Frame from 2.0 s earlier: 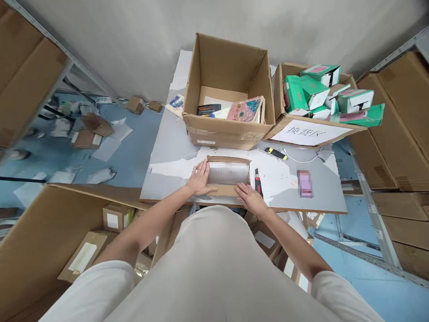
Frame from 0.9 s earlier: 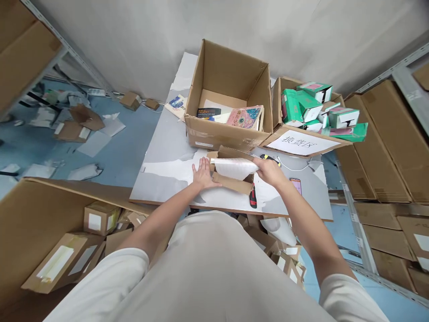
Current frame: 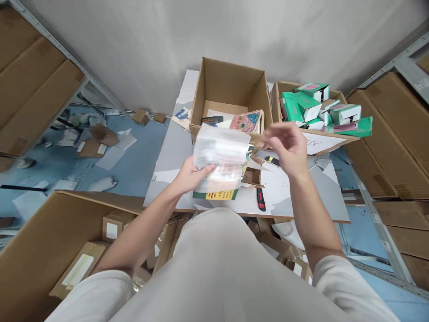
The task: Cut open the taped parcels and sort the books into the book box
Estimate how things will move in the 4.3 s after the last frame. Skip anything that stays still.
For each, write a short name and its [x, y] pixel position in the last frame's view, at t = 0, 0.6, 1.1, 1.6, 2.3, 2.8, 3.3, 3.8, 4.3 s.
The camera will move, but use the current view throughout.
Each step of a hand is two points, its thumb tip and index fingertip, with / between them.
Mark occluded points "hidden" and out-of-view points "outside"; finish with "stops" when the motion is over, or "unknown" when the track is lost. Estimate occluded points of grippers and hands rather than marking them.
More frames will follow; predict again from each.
green and yellow book: [221, 174] [220, 171] [241, 171] [243, 162] [244, 160] [240, 159] [243, 157] [247, 165] [238, 159]
white foam wrapping sheet: [221, 154] [194, 156] [187, 165] [198, 173] stops
left hand: [217, 168]/[216, 160] [204, 168]/[206, 159] [176, 187]/[176, 171] [203, 162]/[207, 151] [222, 174]/[224, 171] [223, 169]/[235, 167] [223, 177]/[224, 166] [221, 176]/[221, 168] [209, 172]/[225, 171]
right hand: [260, 145]/[257, 134] [230, 194]/[231, 185] [259, 187]/[261, 183] [265, 147]/[261, 131] [267, 132]/[259, 131] [259, 144]/[257, 139] [255, 144]/[255, 141] [275, 134]/[262, 133] [259, 145]/[254, 142]

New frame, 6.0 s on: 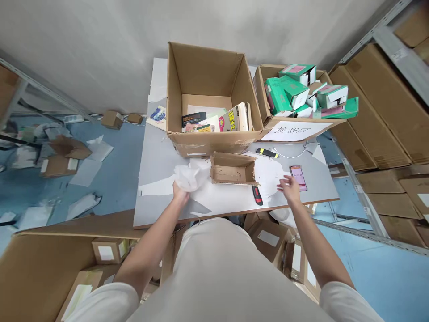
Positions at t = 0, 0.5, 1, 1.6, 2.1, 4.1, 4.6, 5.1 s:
small opened cardboard box: [233, 169] [234, 173] [290, 195] [342, 293] [339, 306] hidden hidden hidden
white foam wrapping sheet: [192, 175] [204, 172] [283, 176] [355, 259] [361, 280] hidden hidden hidden
taped parcel with thin white strip: hidden hidden hidden hidden hidden [124, 271] [148, 250] [151, 248]
left hand: [190, 176]/[188, 174] [209, 175]/[214, 176] [261, 218]/[263, 194] [320, 273]/[322, 256] [332, 284]/[337, 266] [142, 307]/[142, 311] unknown
right hand: [278, 176]/[281, 174] [246, 189]/[249, 184] [292, 235]/[320, 226] outside outside [135, 261]/[133, 257] [154, 239]/[141, 231] [151, 236]/[152, 224]

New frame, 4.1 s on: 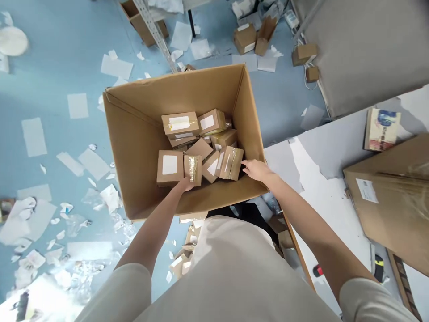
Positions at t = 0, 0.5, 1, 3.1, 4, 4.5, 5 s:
taped parcel with thin white strip: [231, 163] [226, 161] [224, 161] [200, 139] [200, 139] [200, 139] [205, 142]
long taped parcel with white label: [180, 123] [180, 123] [180, 123] [178, 123] [217, 112] stops
right hand: [245, 170]/[241, 164] [234, 162]/[234, 146] [230, 155]/[236, 150] [190, 125]/[192, 122] unknown

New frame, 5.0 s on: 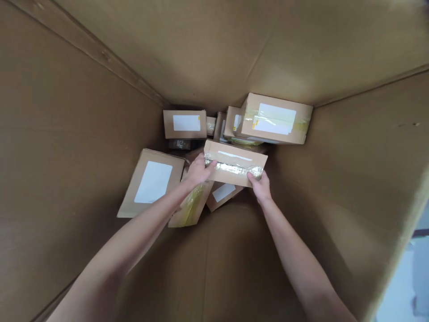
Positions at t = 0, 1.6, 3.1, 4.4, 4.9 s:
taped parcel with thin white strip: [235, 164] [269, 156] stops
parcel with yellowish tape seam: [192, 206] [256, 199] [257, 188] stops
wide parcel with large white label: [152, 183] [152, 183] [159, 177] [254, 214] [256, 213]
left hand: [218, 161]/[212, 155] [238, 213]/[230, 191] [140, 188]/[149, 183] [236, 201]/[232, 198] [222, 202]/[220, 196]
right hand: [254, 171]/[265, 164] [267, 207]/[277, 201] [213, 183]/[219, 167] [258, 217]/[272, 207] [234, 215]/[231, 197]

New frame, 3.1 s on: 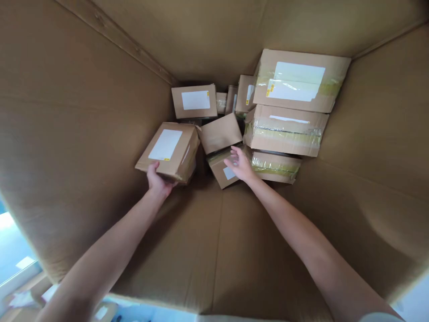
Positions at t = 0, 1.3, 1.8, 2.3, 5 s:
wide parcel with large white label: [169, 152] [267, 192] [259, 190] stops
taped parcel with plain brown side: [221, 133] [221, 133] [221, 133] [218, 134] [351, 45]
left hand: [155, 164]/[163, 160] [248, 179]/[243, 177] [233, 180]/[232, 174] [216, 149]/[207, 142] [214, 157]/[211, 162]
right hand: [223, 160]/[229, 145] [271, 196]/[286, 187] [245, 191]/[241, 174] [227, 141]/[241, 129] [230, 168]/[227, 160]

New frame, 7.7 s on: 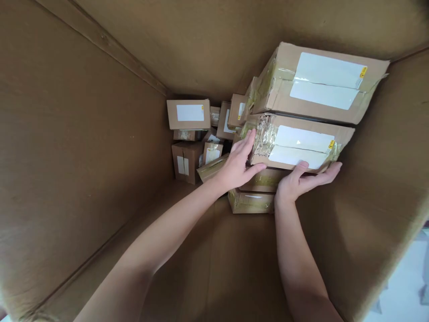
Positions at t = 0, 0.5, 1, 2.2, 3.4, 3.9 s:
small parcel with white label: [189, 114] [189, 114] [189, 114] [187, 114] [191, 161] [196, 189]
left hand: [266, 167]/[257, 128] [218, 167]/[212, 149] [210, 174]/[202, 171] [180, 136]/[173, 125] [181, 169]/[166, 154] [167, 189]/[163, 177]
right hand: [303, 165]/[341, 163] [294, 170]/[343, 164] [216, 183]/[217, 176] [203, 136]/[204, 126] [205, 173]/[218, 153] [226, 193]/[230, 177]

